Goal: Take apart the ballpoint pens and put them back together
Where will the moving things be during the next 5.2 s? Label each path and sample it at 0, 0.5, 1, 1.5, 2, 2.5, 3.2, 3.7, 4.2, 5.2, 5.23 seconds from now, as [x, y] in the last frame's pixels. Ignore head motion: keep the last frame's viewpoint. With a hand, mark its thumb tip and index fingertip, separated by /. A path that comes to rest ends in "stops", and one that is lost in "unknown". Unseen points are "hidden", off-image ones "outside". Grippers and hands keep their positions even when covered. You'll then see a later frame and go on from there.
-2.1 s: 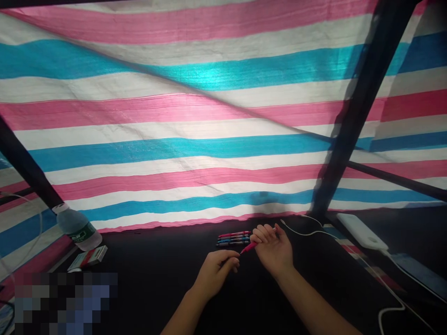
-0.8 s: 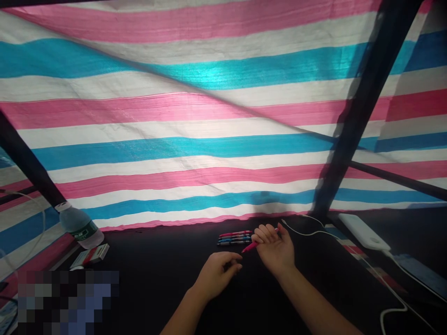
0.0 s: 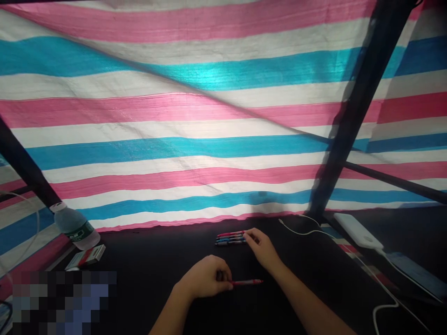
pink ballpoint pen: [244, 282] [246, 291] [246, 292] [240, 287] stops
left hand: [231, 289]/[232, 285] [235, 302]/[236, 293] [237, 303]/[235, 294] [220, 246]/[225, 240] [220, 244]/[223, 257] [223, 247]/[223, 237] [227, 253]/[227, 240] [225, 252]/[227, 251] [217, 245]/[226, 239] [226, 240]/[225, 246] [226, 241]/[225, 247]
right hand: [244, 234]/[244, 239] [243, 247]/[238, 245] [242, 244]/[240, 247] [241, 237]/[242, 245] [243, 235]/[244, 243] [242, 236]/[244, 244] [240, 238]/[243, 246] [237, 240]/[239, 247] stops

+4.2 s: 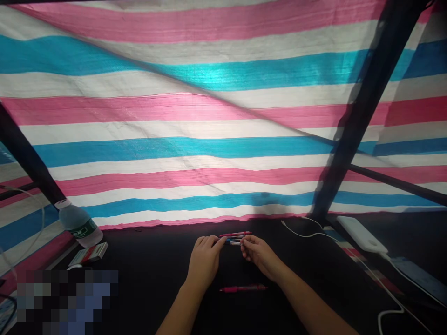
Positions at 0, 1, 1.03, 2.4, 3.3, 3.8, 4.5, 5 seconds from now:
left hand: [219, 245]/[228, 240] [229, 241]/[227, 246] [229, 241]/[228, 248] [236, 247]/[233, 250] [229, 243]/[230, 248] [234, 248]/[232, 249] [232, 245]/[231, 247] [233, 247]/[231, 245]
right hand: [242, 240]/[242, 243] [241, 239]/[243, 244] [241, 239]/[242, 245] [235, 249]/[236, 253] [240, 241]/[242, 250] [235, 247]/[235, 254] [253, 231]/[247, 241] [233, 256]/[231, 253]

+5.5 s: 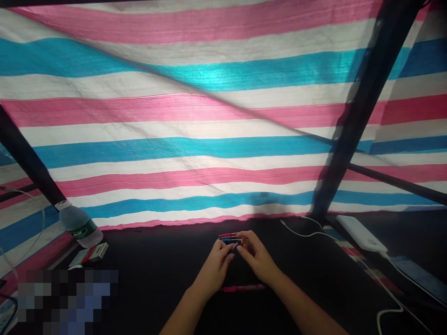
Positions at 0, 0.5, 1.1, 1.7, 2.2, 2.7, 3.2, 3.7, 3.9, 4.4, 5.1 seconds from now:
gray ballpoint pen: [235, 247] [231, 246] [226, 244] [222, 243] [229, 243] [224, 242] [226, 243] [229, 244] [230, 247] [228, 242] [229, 242]
left hand: [234, 254]/[240, 247] [230, 248]/[226, 241] [220, 239]/[220, 235] [215, 240]/[211, 233] [227, 242]/[228, 243] [215, 234]/[217, 232] [220, 237]/[223, 238] [227, 243]/[228, 241] [232, 248]/[233, 247] [225, 240]/[224, 241] [225, 242]/[227, 243]
right hand: [240, 247]/[237, 239] [235, 251]/[233, 252] [233, 257]/[231, 258] [236, 251]/[231, 248] [235, 254]/[230, 252] [235, 252]/[232, 252] [234, 253]/[231, 252] [234, 254]/[231, 252] [233, 254]/[231, 254] [235, 252]/[230, 248] [235, 253]/[230, 248]

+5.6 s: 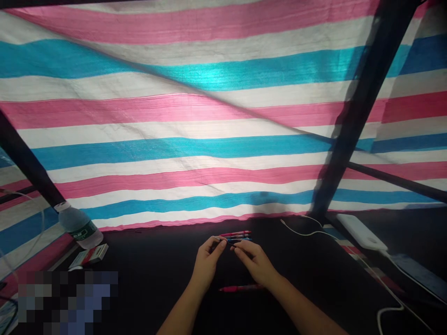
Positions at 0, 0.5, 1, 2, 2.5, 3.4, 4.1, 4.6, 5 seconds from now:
gray ballpoint pen: [229, 243] [224, 243] [224, 243] [232, 255] [233, 240] [234, 240] [231, 247] [230, 244] [227, 244]
left hand: [225, 242]/[226, 244] [216, 243]/[222, 238] [215, 241]/[221, 238] [229, 258]/[235, 255] [225, 245]/[232, 245] [226, 245]/[234, 241] [226, 251]/[226, 246] [225, 246]/[219, 238] [225, 246]/[223, 239]
right hand: [235, 249]/[230, 250] [236, 249]/[230, 252] [236, 249]/[232, 255] [232, 257]/[237, 271] [243, 238]/[235, 243] [244, 238]/[243, 239] [237, 250]/[237, 248] stops

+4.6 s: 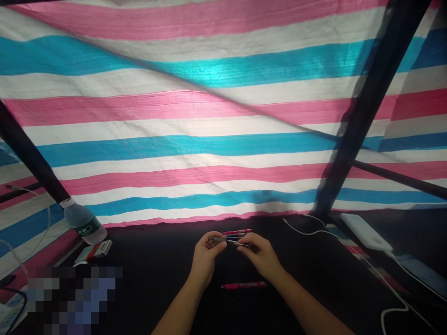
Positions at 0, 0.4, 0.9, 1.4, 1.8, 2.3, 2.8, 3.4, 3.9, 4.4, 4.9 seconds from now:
gray ballpoint pen: [232, 242] [229, 242] [228, 242] [231, 243] [232, 242] [232, 243] [233, 241] [264, 237] [263, 236] [263, 238] [246, 257]
left hand: [226, 244]/[221, 236] [227, 244]/[225, 237] [229, 244]/[227, 237] [229, 243]/[226, 237] [230, 245]/[228, 239] [230, 245]/[228, 239] [231, 245]/[229, 239] [223, 241]/[221, 236] [222, 242]/[221, 237] [224, 241]/[225, 237] [235, 263]/[238, 262]
right hand: [238, 248]/[239, 246] [237, 247]/[237, 246] [238, 242]/[235, 254] [236, 248]/[236, 246] [238, 245]/[237, 249] [239, 243]/[237, 247] [243, 240]/[238, 241] [279, 220]/[283, 232] [280, 222]/[284, 236] [284, 218]/[282, 237] [277, 220]/[272, 229]

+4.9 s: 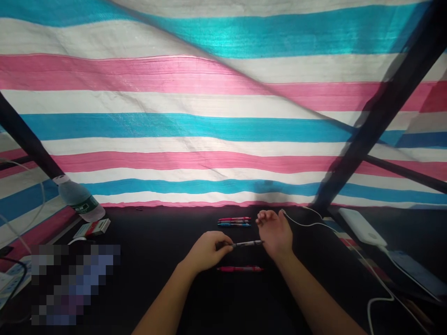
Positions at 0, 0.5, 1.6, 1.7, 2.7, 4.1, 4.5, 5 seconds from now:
gray ballpoint pen: [244, 244] [240, 264] [241, 265] [240, 264] [236, 262] stops
left hand: [233, 248]/[236, 248] [232, 266]/[234, 263] [239, 280]/[241, 266] [239, 280]/[242, 266] [220, 227]/[223, 231] [222, 231]/[225, 234] [228, 235]/[231, 236] [218, 219]/[216, 229]
right hand: [279, 211]/[272, 219] [245, 225]/[245, 222] [243, 227]/[240, 228] [243, 226]/[240, 228] [244, 225]/[244, 230] [246, 223]/[244, 225] [242, 226]/[241, 228] [250, 219]/[250, 220]

